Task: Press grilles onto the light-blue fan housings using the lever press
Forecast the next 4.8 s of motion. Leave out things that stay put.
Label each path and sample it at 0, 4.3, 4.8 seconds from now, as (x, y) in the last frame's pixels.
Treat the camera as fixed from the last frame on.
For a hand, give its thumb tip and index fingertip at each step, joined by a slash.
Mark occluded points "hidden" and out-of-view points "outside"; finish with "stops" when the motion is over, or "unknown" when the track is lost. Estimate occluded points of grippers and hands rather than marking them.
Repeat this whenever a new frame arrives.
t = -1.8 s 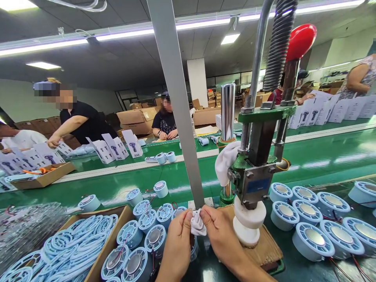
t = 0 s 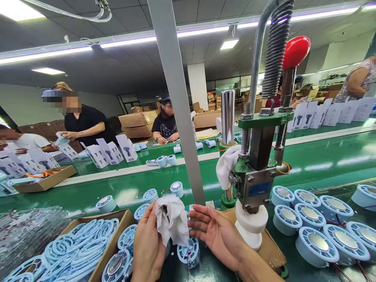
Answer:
white cloth: (172, 220) (226, 225) (226, 225)
left hand: (165, 205)/(160, 200) (197, 250)/(207, 227) outside/(100, 262)

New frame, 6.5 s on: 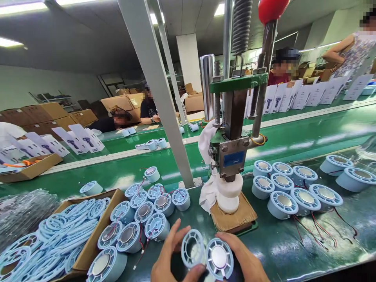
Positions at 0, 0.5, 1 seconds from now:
light-blue fan housing: (219, 259) (212, 259) (201, 215)
light-blue round grille: (193, 248) (212, 256) (200, 213)
right hand: (219, 272)/(217, 238) (224, 262)/(214, 230) (280, 81)/(273, 25)

